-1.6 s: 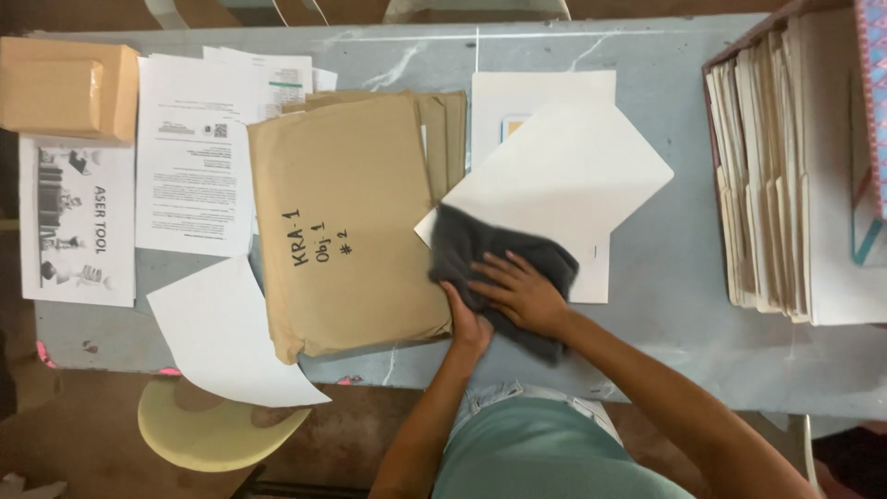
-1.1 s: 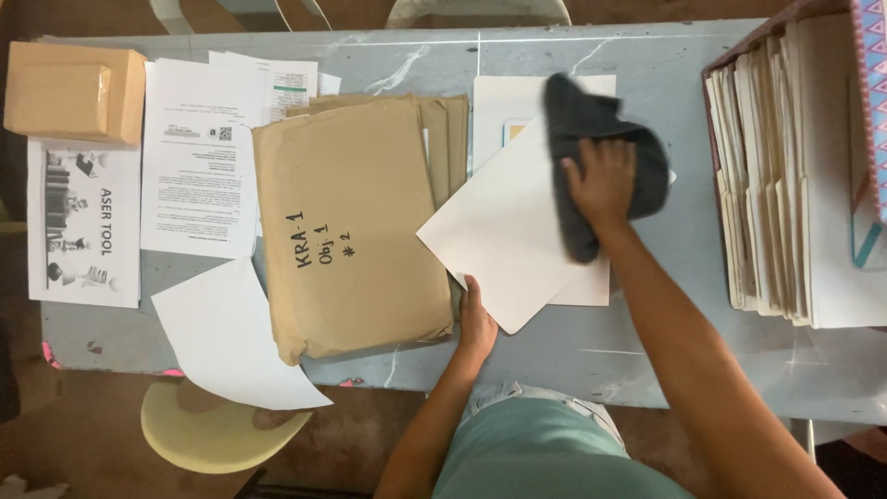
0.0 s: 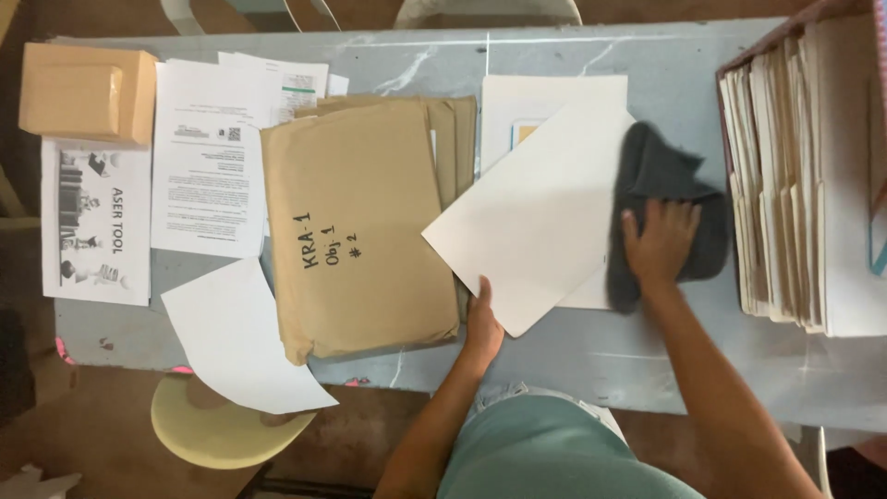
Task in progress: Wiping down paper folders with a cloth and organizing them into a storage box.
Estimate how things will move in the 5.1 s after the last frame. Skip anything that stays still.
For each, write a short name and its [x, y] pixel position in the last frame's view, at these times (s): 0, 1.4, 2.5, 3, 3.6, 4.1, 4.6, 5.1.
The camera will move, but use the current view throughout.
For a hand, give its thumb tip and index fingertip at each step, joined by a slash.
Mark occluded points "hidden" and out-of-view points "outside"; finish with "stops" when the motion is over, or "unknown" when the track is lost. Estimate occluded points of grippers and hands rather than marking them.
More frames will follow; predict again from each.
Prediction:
dark gray cloth: [665, 215] [648, 283] [651, 226] [651, 226] [651, 226] [651, 226] [651, 226] [656, 233]
white folder with striped cover label: [547, 215] [567, 203] [731, 255] [886, 211] outside outside [857, 197] [857, 197]
white awards and recognition folder: [520, 111] [520, 111] [520, 111] [520, 111] [520, 111] [520, 111] [520, 111] [555, 189]
left hand: [480, 275]/[488, 272] [509, 283]/[520, 280] [605, 297]/[605, 227] [770, 282]/[759, 204] [847, 266]/[826, 194] [856, 284]/[845, 213] [775, 264]/[798, 207] [520, 280]/[482, 247]
right hand: [617, 215]/[642, 205] [606, 292]/[617, 266] [798, 313]/[802, 259] outside/[822, 328] outside/[838, 345] [856, 349]/[832, 322] [795, 336]/[766, 321] [592, 242]/[625, 188]

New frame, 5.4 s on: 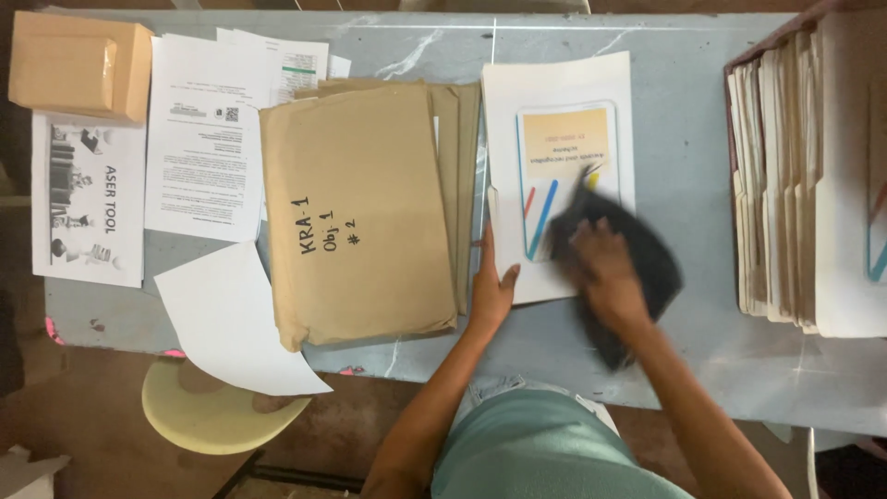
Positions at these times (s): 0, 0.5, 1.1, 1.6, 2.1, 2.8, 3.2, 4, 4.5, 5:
dark gray cloth: [617, 270] [557, 148] [552, 288] [609, 128] [595, 317] [613, 114] [523, 116] [583, 302] [605, 118] [535, 246]
white awards and recognition folder: [560, 177] [575, 207] [581, 197] [573, 209] [580, 198] [550, 177] [550, 169] [572, 187] [566, 190] [570, 180]
left hand: [512, 271]/[484, 223] [512, 280]/[491, 238] [494, 271]/[491, 238] [499, 271]/[490, 236] [496, 260]/[491, 227] [499, 257]/[476, 222] [498, 253]/[476, 219] [497, 260]/[491, 224] stops
right hand: [574, 274]/[569, 235] [511, 158]/[509, 119] [510, 301]/[507, 262] [558, 132]/[572, 87] [556, 327]/[558, 286] [565, 112]/[583, 67] [488, 124]/[487, 77] [550, 316]/[537, 276] [557, 110]/[573, 69] [497, 256]/[494, 212]

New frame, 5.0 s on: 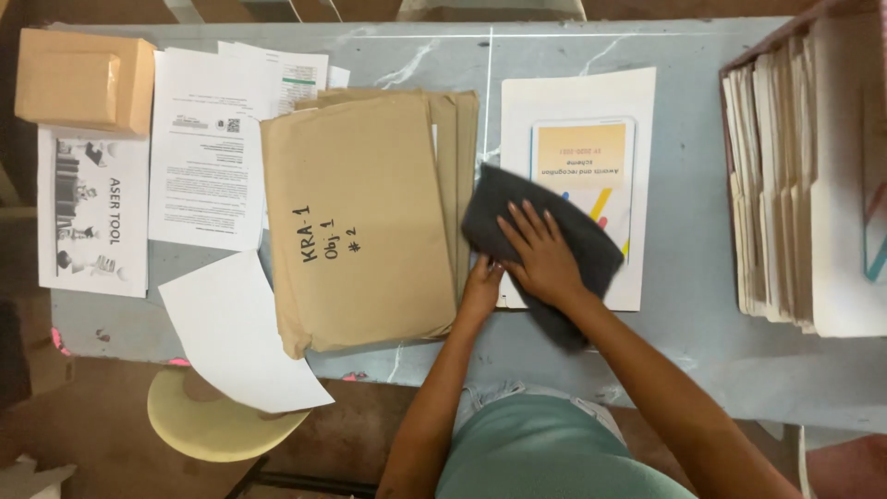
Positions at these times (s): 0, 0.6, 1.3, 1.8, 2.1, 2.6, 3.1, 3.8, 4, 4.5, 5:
dark gray cloth: [541, 254] [664, 270] [709, 267] [688, 278] [677, 282] [608, 137] [546, 273] [583, 125] [644, 174] [562, 288] [686, 272]
white awards and recognition folder: [575, 190] [587, 213] [601, 219] [571, 235] [569, 230] [565, 212] [567, 210] [566, 209] [569, 209] [571, 218] [585, 205]
left hand: [500, 266]/[492, 241] [561, 280]/[537, 234] [532, 294]/[493, 251] [511, 290]/[489, 248] [507, 284]/[494, 249] [506, 274]/[490, 244] [477, 254]/[492, 248] [505, 269]/[488, 241] [505, 269]/[489, 240] [506, 272]/[490, 242] [543, 294]/[540, 240]
right hand: [503, 263]/[500, 220] [621, 259]/[639, 222] [669, 256]/[672, 217] [684, 297]/[695, 265] [686, 307]/[713, 269] [558, 153]/[568, 113] [513, 289]/[502, 261] [539, 138]/[541, 101] [599, 172]/[616, 135] [530, 299]/[528, 268] [671, 266]/[670, 242]

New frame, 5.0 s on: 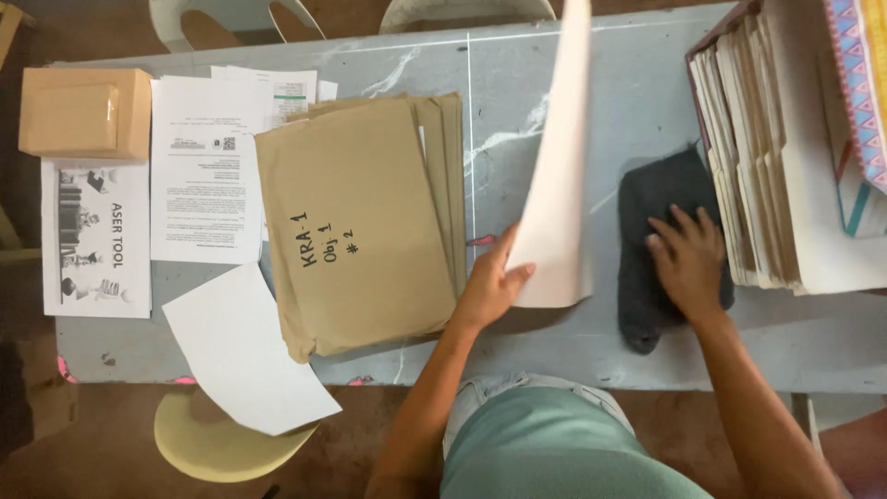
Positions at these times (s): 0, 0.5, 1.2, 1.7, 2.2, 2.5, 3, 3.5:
white awards and recognition folder: [557, 166] [587, 250] [633, 181] [682, 203] [820, 184] [840, 163] [820, 159] [795, 143]
left hand: [531, 270]/[526, 218] [497, 193]/[502, 188] [542, 288]/[526, 273] [509, 259]/[520, 242] [750, 181]/[736, 184] [789, 126]/[781, 116] [800, 171]/[777, 112] [574, 193]/[575, 165]
right hand: [655, 243]/[652, 220] [735, 208]/[649, 222] [629, 269]/[648, 244] [731, 328]/[713, 291] [818, 299]/[785, 267] [826, 286]/[804, 267] [813, 259]/[791, 233] [544, 266]/[536, 250]

